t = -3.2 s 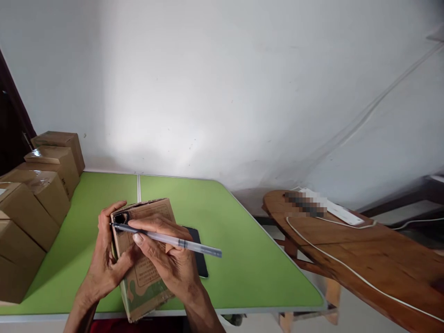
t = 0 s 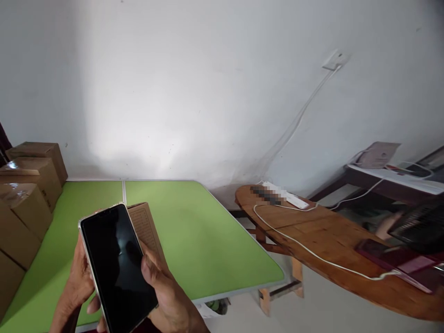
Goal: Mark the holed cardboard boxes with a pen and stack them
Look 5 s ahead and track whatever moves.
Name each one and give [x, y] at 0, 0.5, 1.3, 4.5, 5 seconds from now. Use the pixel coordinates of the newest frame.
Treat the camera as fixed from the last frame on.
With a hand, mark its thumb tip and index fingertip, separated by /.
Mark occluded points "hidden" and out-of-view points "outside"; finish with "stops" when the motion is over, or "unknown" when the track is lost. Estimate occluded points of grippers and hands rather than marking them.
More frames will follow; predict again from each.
green-printed cardboard box: [147, 236] [147, 227] [129, 257] [191, 170] [191, 170]
smartphone: [119, 268] [131, 269] [176, 252] stops
left hand: [110, 256]/[100, 219] [110, 249]/[103, 217] [112, 238]/[103, 213] [179, 191]/[174, 186] unknown
right hand: [139, 256]/[115, 236] [164, 248]/[121, 240] [176, 244]/[178, 253] unknown

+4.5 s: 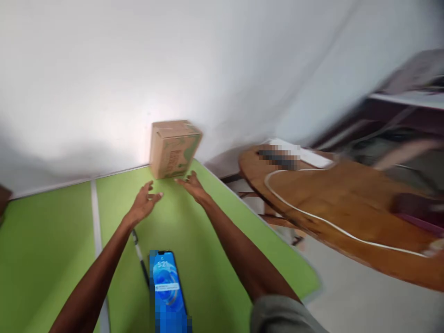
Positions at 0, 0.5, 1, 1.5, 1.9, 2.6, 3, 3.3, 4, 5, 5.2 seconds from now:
plain square cardboard box: hidden hidden outside [37, 324] [55, 315] outside outside outside outside outside outside

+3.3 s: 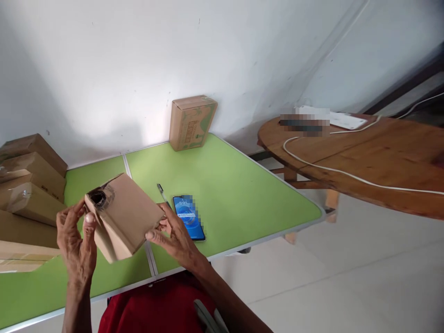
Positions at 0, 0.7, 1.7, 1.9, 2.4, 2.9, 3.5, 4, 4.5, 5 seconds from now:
pen: [163, 195] [163, 195] [163, 195] [163, 194] [162, 191] [193, 178] [156, 204] [182, 189] [193, 158] [157, 189]
plain square cardboard box: [123, 217] [150, 226] [125, 231] [138, 223] [130, 217] [137, 219] [139, 222] [141, 221] [132, 220] [126, 219]
left hand: [92, 213]/[90, 201] [138, 212]/[130, 186] [108, 208]/[101, 192] [126, 211]/[109, 190] [117, 208]/[103, 192] [123, 210]/[109, 190] [130, 213]/[115, 189] [129, 214]/[116, 190] [121, 212]/[105, 193] [118, 211]/[101, 193]
right hand: [141, 232]/[148, 216] [161, 215]/[166, 204] [105, 202]/[114, 191] [125, 185]/[132, 176] [160, 201]/[162, 201] [181, 171]/[178, 178] [128, 212]/[128, 215] [150, 188]/[153, 196] [171, 164]/[167, 173] [156, 197]/[160, 199]

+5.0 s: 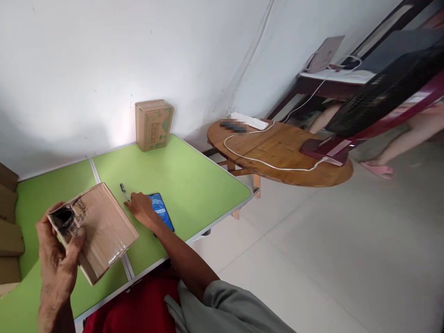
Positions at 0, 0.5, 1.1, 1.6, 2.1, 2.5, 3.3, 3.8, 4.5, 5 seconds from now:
smartphone: [161, 212] [154, 216] [157, 227] [120, 245] [78, 257] [143, 215] [156, 219] stops
plain square cardboard box: [95, 231] [100, 245] [88, 246] [83, 253] [75, 259] [84, 248] [68, 262] [75, 264] [143, 148] [171, 140]
left hand: [84, 225]/[63, 207] [89, 226]/[68, 206] [81, 228]/[62, 212] [82, 229]/[62, 211] [87, 239]/[67, 216] [79, 231]/[60, 214] [69, 241]/[53, 227] [71, 242]/[54, 229] [130, 178]/[121, 169] [160, 160]/[155, 156]
right hand: [128, 201]/[132, 203] [151, 222]/[162, 211] [153, 225]/[160, 224] [148, 234]/[129, 209] [98, 251]/[86, 225] [156, 207]/[137, 205] [158, 220]/[162, 221] [133, 226]/[121, 254] [146, 166]/[151, 140] [177, 156]/[176, 149]

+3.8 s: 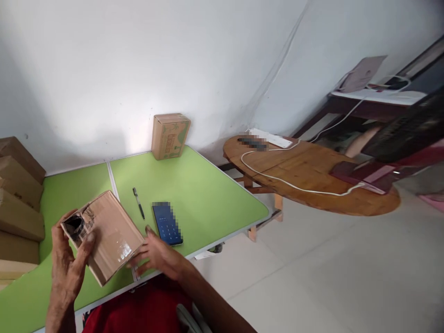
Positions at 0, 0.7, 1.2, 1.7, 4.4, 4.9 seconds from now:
plain square cardboard box: [104, 237] [157, 157] [185, 152] [179, 143] [177, 149] [177, 149]
long cardboard box: [17, 257] hidden hidden hidden [109, 235] [92, 237]
left hand: [92, 229]/[77, 216] [145, 180]/[137, 172] [174, 168]/[169, 163] [173, 161]/[168, 159] [103, 252]/[77, 222] unknown
right hand: [144, 225]/[130, 251] [161, 171]/[167, 148] [191, 165]/[191, 159] [184, 156]/[185, 156] unknown

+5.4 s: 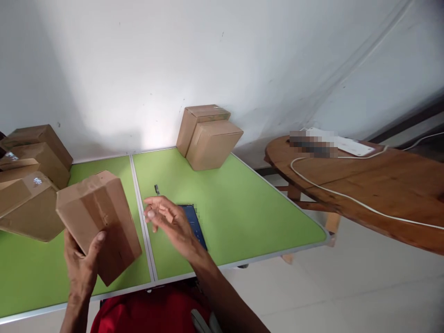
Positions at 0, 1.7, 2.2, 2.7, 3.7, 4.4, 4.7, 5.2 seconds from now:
pen: [158, 194] [158, 194] [158, 194] [158, 194] [154, 198] [178, 213] [176, 219] [192, 204]
long cardboard box: [99, 227] [125, 246] [129, 247] [124, 248] [129, 246] [136, 250] stops
left hand: [104, 230]/[86, 226] [120, 231]/[90, 199] [124, 234]/[97, 202] [105, 224]/[87, 201] [121, 228]/[93, 196] [133, 238]/[101, 200] stops
right hand: [142, 214]/[138, 203] [116, 217]/[119, 220] unknown

